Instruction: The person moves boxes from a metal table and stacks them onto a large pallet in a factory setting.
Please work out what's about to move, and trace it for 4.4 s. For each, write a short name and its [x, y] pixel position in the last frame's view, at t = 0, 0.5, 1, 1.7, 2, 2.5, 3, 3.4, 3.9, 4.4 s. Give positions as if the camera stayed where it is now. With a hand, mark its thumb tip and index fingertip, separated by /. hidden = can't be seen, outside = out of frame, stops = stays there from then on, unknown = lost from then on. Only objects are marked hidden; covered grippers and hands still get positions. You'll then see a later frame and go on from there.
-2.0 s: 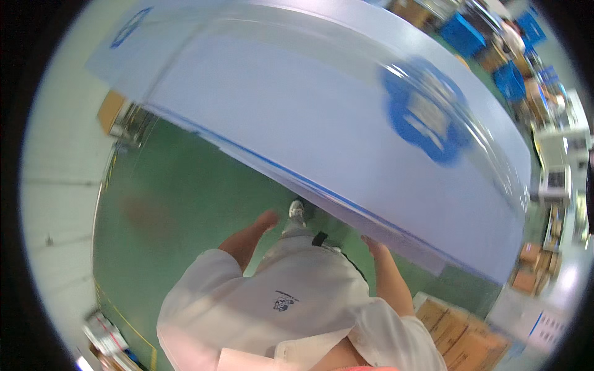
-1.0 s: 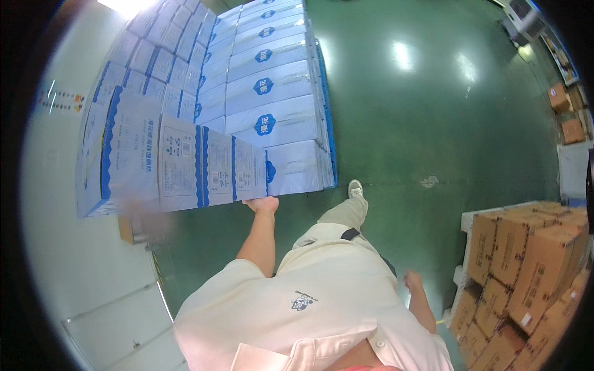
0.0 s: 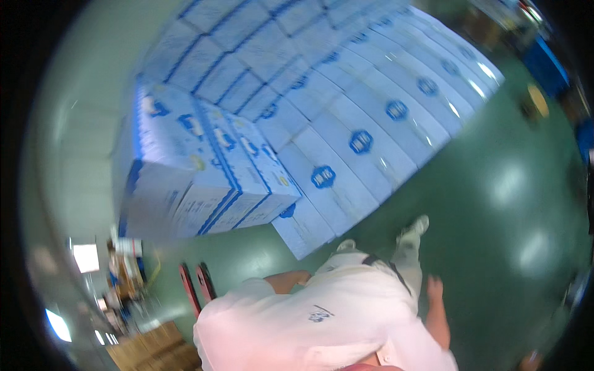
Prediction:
light blue carton with flower logo: hidden hidden hidden hidden hidden hidden outside outside [512, 8] [507, 4]
left hand: [317, 278]/[314, 278] [413, 210]/[408, 209] [512, 118]/[510, 116] [503, 78]/[499, 80] [504, 64]/[499, 66] [496, 37]/[494, 40] [523, 44]/[520, 47] [511, 17]/[507, 20] [510, 12]/[504, 16] [499, 7]/[490, 4]
right hand: [428, 278]/[432, 276] [493, 223]/[491, 226] [533, 178]/[531, 182] [549, 115]/[549, 119] [544, 83]/[544, 87] [526, 31]/[525, 32] outside [521, 10]/[521, 9] unknown

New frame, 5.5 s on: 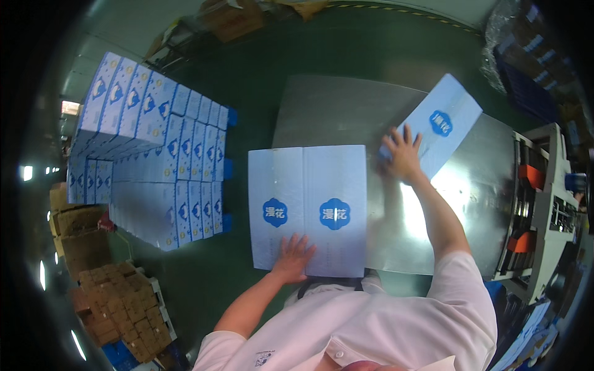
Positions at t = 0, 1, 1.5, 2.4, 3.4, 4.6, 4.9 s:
light blue carton with flower logo: [434, 128] [392, 207] [397, 212] [269, 245] [127, 219] [121, 180] [118, 181]
light blue carton with flower logo: [277, 209] [276, 209] [272, 207] [200, 267] [130, 256] [103, 186] [103, 186]
light blue carton with flower logo: [335, 211] [333, 209] [341, 206] [245, 248] [140, 231] [108, 184] [108, 184]
left hand: [305, 277]/[314, 247] [308, 274]/[313, 243] [261, 201]/[271, 207] [195, 268]/[204, 268] [131, 265]/[135, 266] [127, 215]/[130, 213] [124, 210]/[130, 208]
right hand: [390, 161]/[386, 138] [405, 203]/[425, 198] [427, 199]/[418, 197] [281, 228]/[280, 223] [136, 207]/[140, 207] [128, 203]/[133, 195] [124, 201]/[130, 193]

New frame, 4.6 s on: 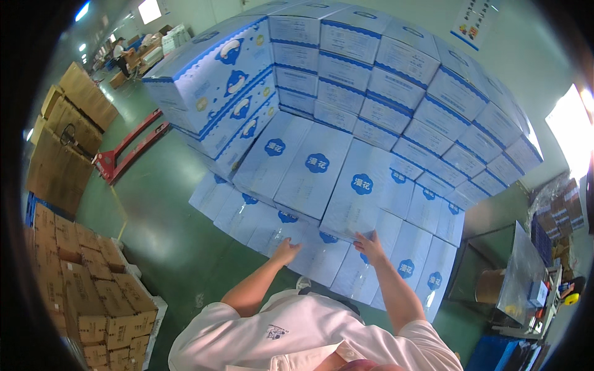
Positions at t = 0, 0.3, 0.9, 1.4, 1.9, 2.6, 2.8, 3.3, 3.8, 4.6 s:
light blue carton with flower logo: [537, 294] [537, 294] [537, 294] [537, 294] [537, 294] [537, 294] [537, 294] [537, 294] [537, 294] [517, 283]
left hand: [301, 245]/[289, 239] [300, 233]/[297, 232] [310, 247]/[308, 252] [384, 337]/[378, 334] [425, 332]/[420, 330] [485, 316]/[485, 308] [489, 303]/[487, 293] [493, 306]/[486, 301] [490, 306]/[482, 302] [502, 316]/[497, 315]
right hand: [358, 237]/[366, 229] [359, 232]/[367, 225] [345, 332]/[348, 333] [393, 357]/[390, 355] outside outside outside [493, 344]/[490, 345] [510, 326]/[507, 326] [534, 291]/[537, 285]

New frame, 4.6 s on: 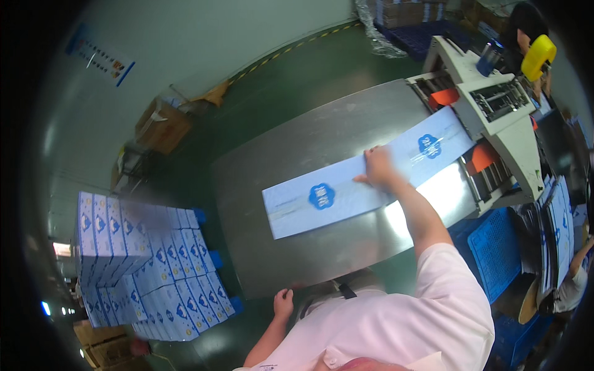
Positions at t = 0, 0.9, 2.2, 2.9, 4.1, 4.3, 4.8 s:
light blue carton with flower logo: [321, 197] [304, 230] [242, 249] [246, 251] [135, 301] stops
light blue carton with flower logo: [429, 147] [375, 199] [289, 229] [285, 244] [147, 292] stops
left hand: [291, 291]/[287, 291] [286, 227]/[269, 228] [248, 268]/[234, 273] [229, 255]/[244, 251] [156, 308]/[167, 313] [153, 305]/[154, 315] [151, 294]/[143, 295]
right hand: [358, 182]/[368, 155] [386, 204]/[396, 188] [300, 228]/[308, 209] [307, 225]/[300, 227] [240, 298]/[246, 291] [253, 280]/[257, 283] [240, 297]/[247, 297]

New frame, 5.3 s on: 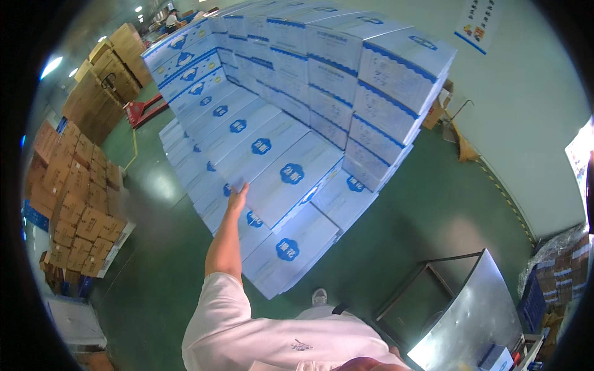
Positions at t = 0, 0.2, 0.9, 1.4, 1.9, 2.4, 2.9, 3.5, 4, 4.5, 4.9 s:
light blue carton with flower logo: [497, 360] [497, 360] [497, 360] [497, 360] [498, 364] [479, 364] [429, 346] [375, 296] [328, 207] stops
left hand: [247, 182]/[235, 184] [293, 185]/[283, 173] [338, 301]/[337, 290] [358, 327]/[353, 321] [352, 332]/[346, 323] [420, 341]/[416, 334] [412, 324]/[406, 328] [324, 294]/[325, 285] [307, 244]/[288, 240] [282, 214]/[262, 218] [361, 267]/[363, 255]
right hand: [383, 343]/[384, 345] [395, 326]/[397, 325] outside [469, 366]/[472, 367] [485, 356]/[495, 359] [451, 364]/[464, 364] [460, 356]/[455, 356] [427, 301]/[430, 297] [366, 309]/[369, 304] [397, 325]/[397, 325] [375, 333]/[377, 335]

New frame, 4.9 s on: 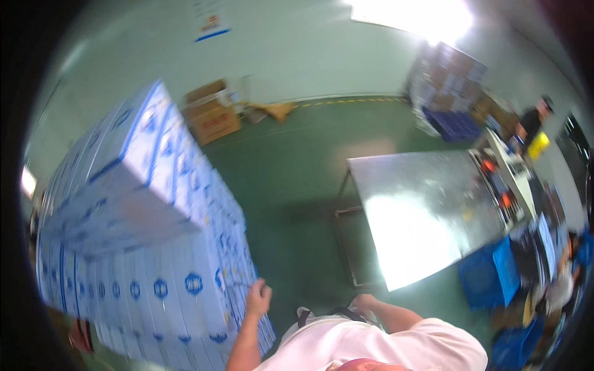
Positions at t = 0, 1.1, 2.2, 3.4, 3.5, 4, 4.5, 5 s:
light blue carton with flower logo: hidden [493, 188] [488, 191] [333, 302] [292, 317] [86, 299] stops
left hand: [265, 294]/[257, 285] [302, 306]/[297, 306] [359, 300]/[351, 300] [303, 333]/[281, 326] [265, 354]/[247, 344] [162, 364]/[164, 361] [286, 354]/[284, 355] [285, 325]/[282, 325]
right hand: [353, 305]/[358, 303] [408, 289]/[408, 290] [458, 217]/[469, 208] [372, 264]/[376, 266] [332, 271]/[333, 272] [191, 349]/[179, 339] [352, 282]/[353, 281] [362, 318]/[367, 320]

